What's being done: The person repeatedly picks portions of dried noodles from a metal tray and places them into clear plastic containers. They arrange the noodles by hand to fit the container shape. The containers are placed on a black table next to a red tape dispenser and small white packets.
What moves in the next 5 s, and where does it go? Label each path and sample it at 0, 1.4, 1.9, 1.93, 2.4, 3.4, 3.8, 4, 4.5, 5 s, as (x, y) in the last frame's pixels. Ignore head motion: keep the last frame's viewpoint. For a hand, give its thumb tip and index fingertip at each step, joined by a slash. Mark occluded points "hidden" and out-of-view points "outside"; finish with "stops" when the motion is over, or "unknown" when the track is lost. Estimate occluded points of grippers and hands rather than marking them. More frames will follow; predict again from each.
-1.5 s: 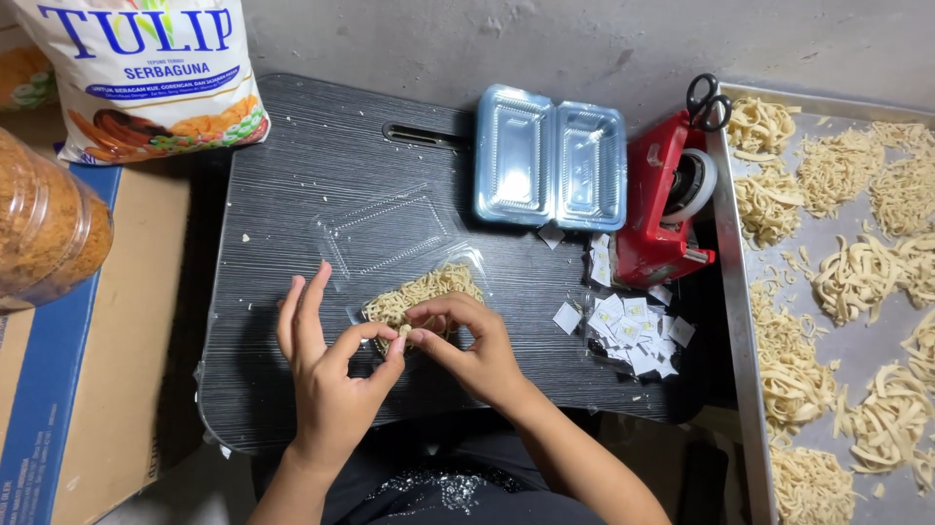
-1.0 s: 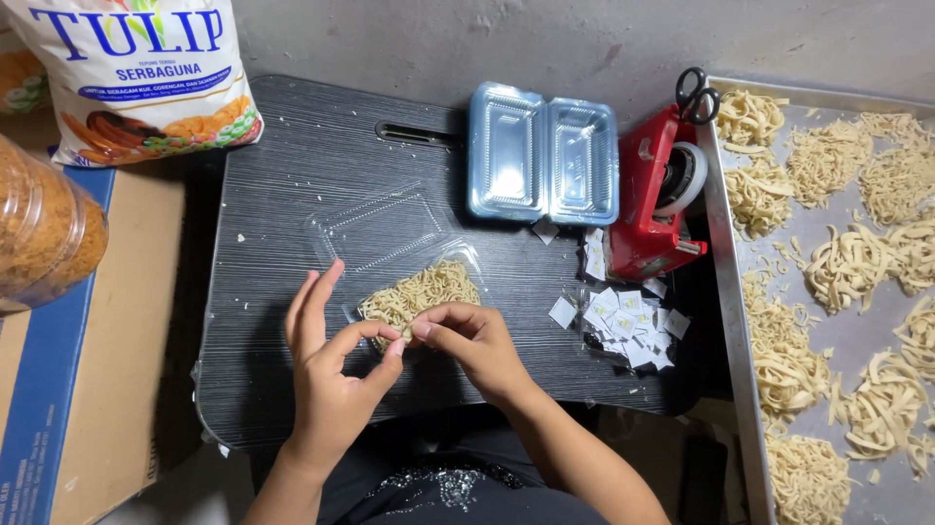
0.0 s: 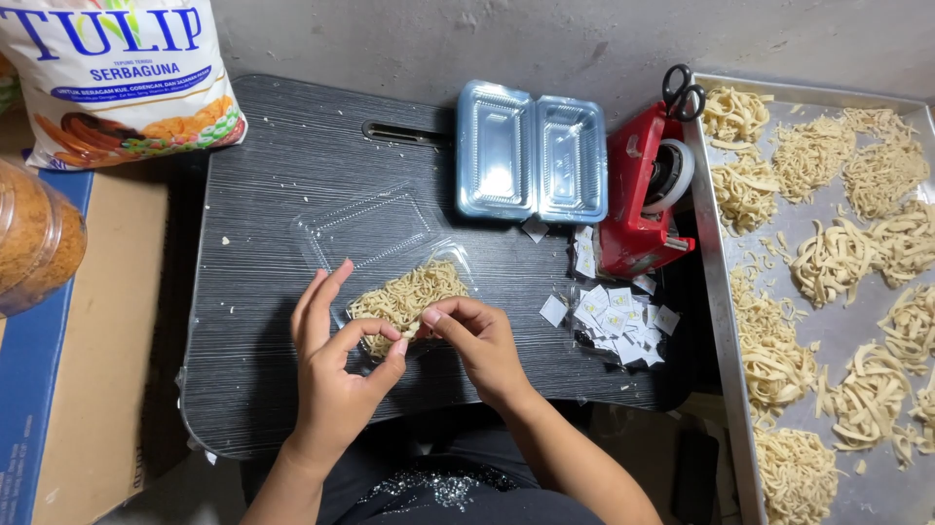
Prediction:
clear plastic clamshell container of noodles: (397, 287) (397, 287) (397, 287) (397, 287) (401, 295) (474, 322) (518, 328) (520, 328) (539, 330) (538, 318)
short thick noodle piece: (412, 330) (376, 320) (396, 318) (398, 319) (468, 315) (591, 369) outside outside hidden hidden
small clump of thin dried noodles: (754, 302) (754, 302) (754, 302) (754, 302) (754, 302) (754, 302) (754, 302) (754, 302) (754, 302) (735, 297)
left hand: (400, 343)/(396, 344) (368, 331)/(359, 321) (385, 334)/(388, 310) (389, 335)/(392, 310) (357, 326)/(297, 276) (393, 288)/(455, 277) (447, 283)/(513, 279) (455, 282)/(514, 279) (474, 289)/(533, 281) (465, 281)/(528, 273)
right hand: (427, 316)/(420, 323) (382, 325)/(393, 320) (411, 318)/(405, 311) (412, 318)/(406, 312) (479, 312)/(478, 308) (601, 368)/(597, 365) outside outside (813, 389)/(812, 371) (740, 315)/(723, 280)

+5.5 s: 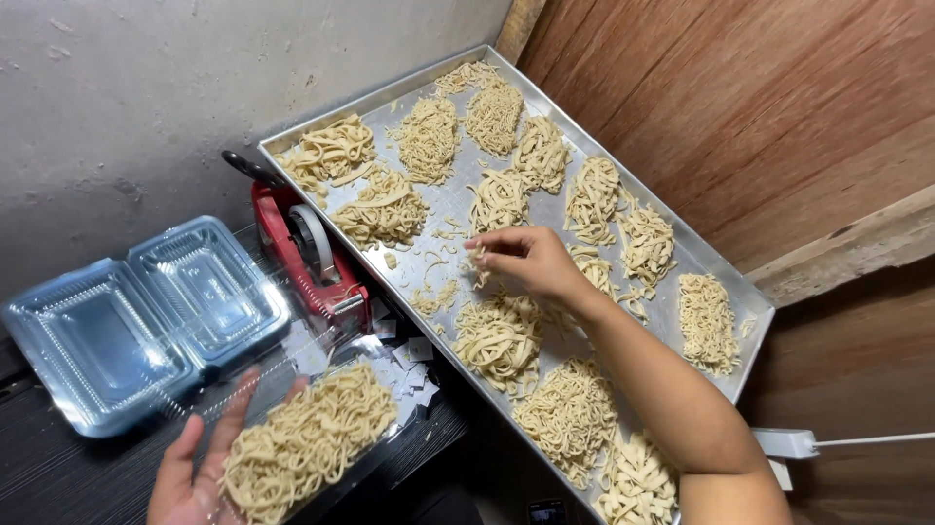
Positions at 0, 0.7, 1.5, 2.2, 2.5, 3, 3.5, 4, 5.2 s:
clear plastic clamshell container of noodles: (297, 426) (421, 278) (413, 268) (406, 262) (377, 247) (328, 229) (323, 234) (317, 235) (307, 235)
small clump of thin dried noodles: (481, 262) (502, 218) (458, 239) hidden hidden hidden hidden hidden hidden
left hand: (197, 417)/(256, 374) (347, 260)/(389, 233) (344, 244)/(390, 219) (327, 243)/(374, 215) (298, 236)/(347, 203) (223, 230)/(270, 193) (213, 231)/(264, 189) (210, 230)/(258, 186) (189, 232)/(240, 188)
right hand: (478, 265)/(468, 247) (507, 230)/(500, 192) (453, 223)/(443, 203) (507, 233)/(464, 221) (543, 266)/(532, 263) (481, 273)/(473, 272) (448, 258)/(434, 252) (445, 252)/(439, 248) (442, 268)/(451, 264)

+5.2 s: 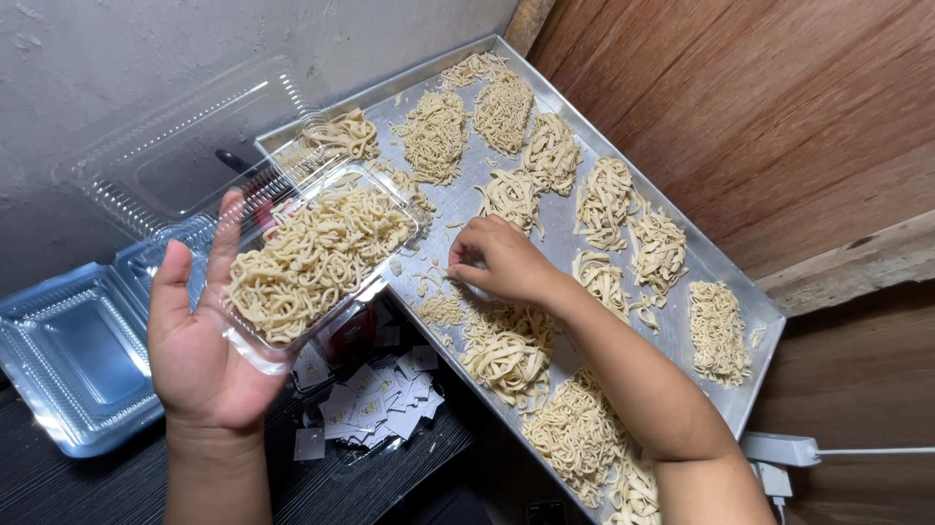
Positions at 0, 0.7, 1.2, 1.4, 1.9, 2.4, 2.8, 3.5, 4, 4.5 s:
clear plastic clamshell container of noodles: (305, 244) (307, 245) (321, 250) (333, 251) (372, 276) (376, 266) (297, 231) (290, 240) (302, 248) (330, 250)
left hand: (175, 244)/(232, 194) (177, 244)/(235, 194) (199, 246)/(255, 197) (218, 247)/(276, 201) (290, 254)/(342, 216) (293, 252)/(344, 213) (179, 247)/(227, 196) (158, 250)/(209, 200) (177, 255)/(226, 202) (215, 254)/(264, 206)
right hand: (447, 273)/(456, 268) (468, 278)/(452, 271) (436, 323)/(428, 314) (454, 310)/(443, 307) (431, 255)/(411, 248) (452, 307)/(416, 294) (474, 331)/(464, 290) (463, 323)/(445, 281) (460, 296)/(451, 291) (459, 323)/(452, 317)

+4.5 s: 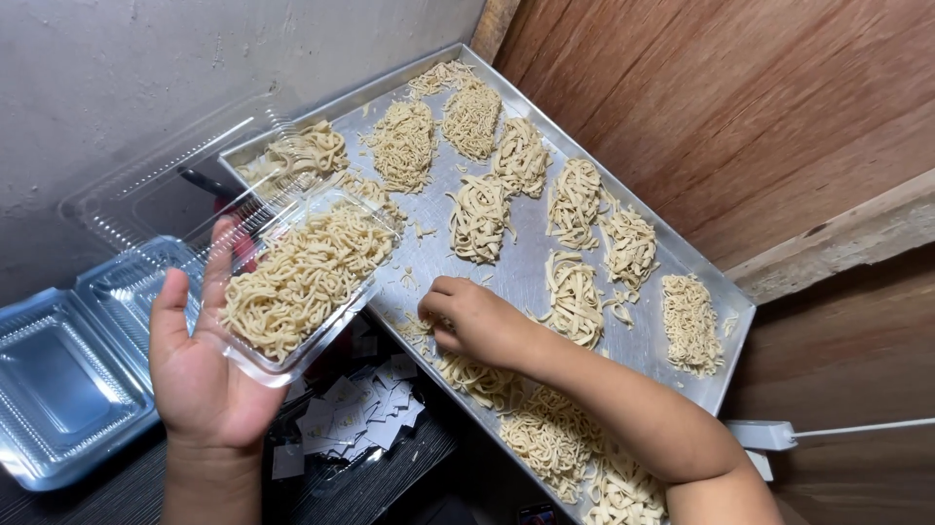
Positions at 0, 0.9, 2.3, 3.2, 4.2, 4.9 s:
clear plastic clamshell container of noodles: (295, 262) (351, 286) outside outside stops
left hand: (176, 272)/(226, 221) (261, 278)/(318, 238) outside outside outside outside
right hand: (435, 328)/(427, 323) (427, 251)/(394, 241) outside outside outside outside

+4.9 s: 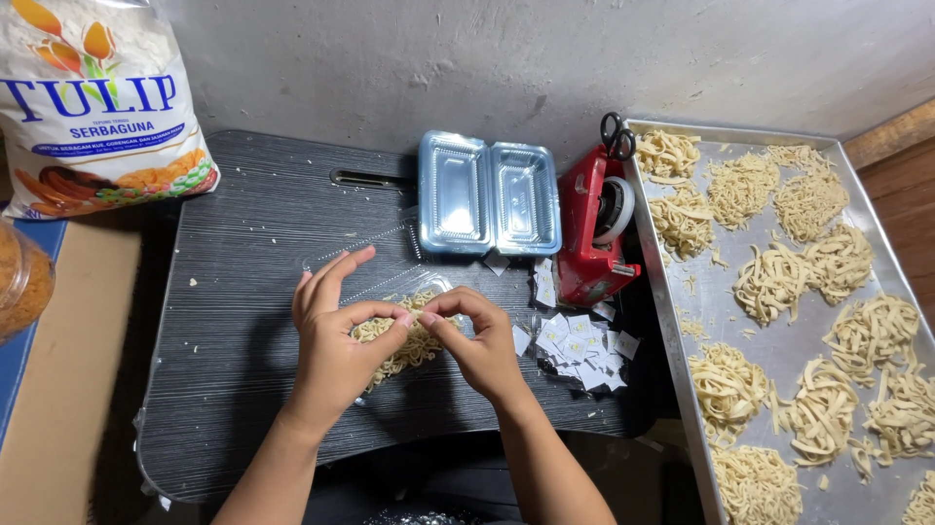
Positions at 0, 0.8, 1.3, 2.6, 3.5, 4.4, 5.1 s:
left hand: (413, 322)/(406, 320) (419, 324)/(415, 314) (415, 323)/(408, 321) (409, 326)/(405, 322) (397, 326)/(395, 324) (375, 328)/(380, 309) (366, 328)/(366, 320)
right hand: (421, 315)/(422, 312) (424, 312)/(424, 308) (422, 313)/(423, 307) (434, 309)/(433, 307) (433, 307)/(431, 305) (435, 312)/(420, 293) (402, 317)/(388, 309)

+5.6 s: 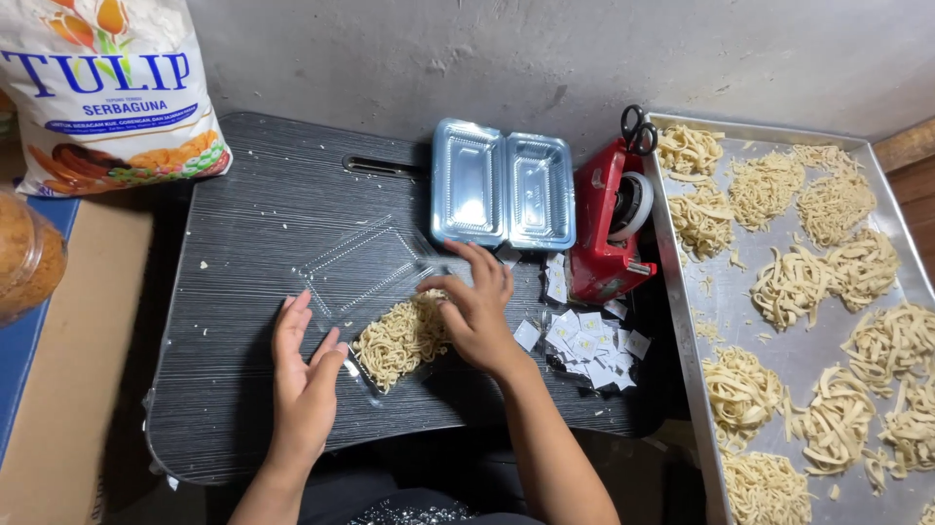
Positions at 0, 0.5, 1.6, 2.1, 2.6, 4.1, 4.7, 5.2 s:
single noodle strand: hidden hidden hidden hidden hidden (434, 317) (609, 397) hidden
left hand: (337, 345)/(309, 296) (368, 340)/(323, 268) (330, 328)/(330, 316) (347, 330)/(343, 322) (355, 371)/(346, 354) (405, 307)/(397, 302) (463, 349)/(471, 327) (482, 375)/(497, 350)
right hand: (442, 307)/(416, 298) (434, 348)/(433, 322) (452, 347)/(427, 348) (456, 347)/(434, 344) (451, 325)/(430, 306) (438, 312)/(439, 312) (623, 411)/(614, 395) outside

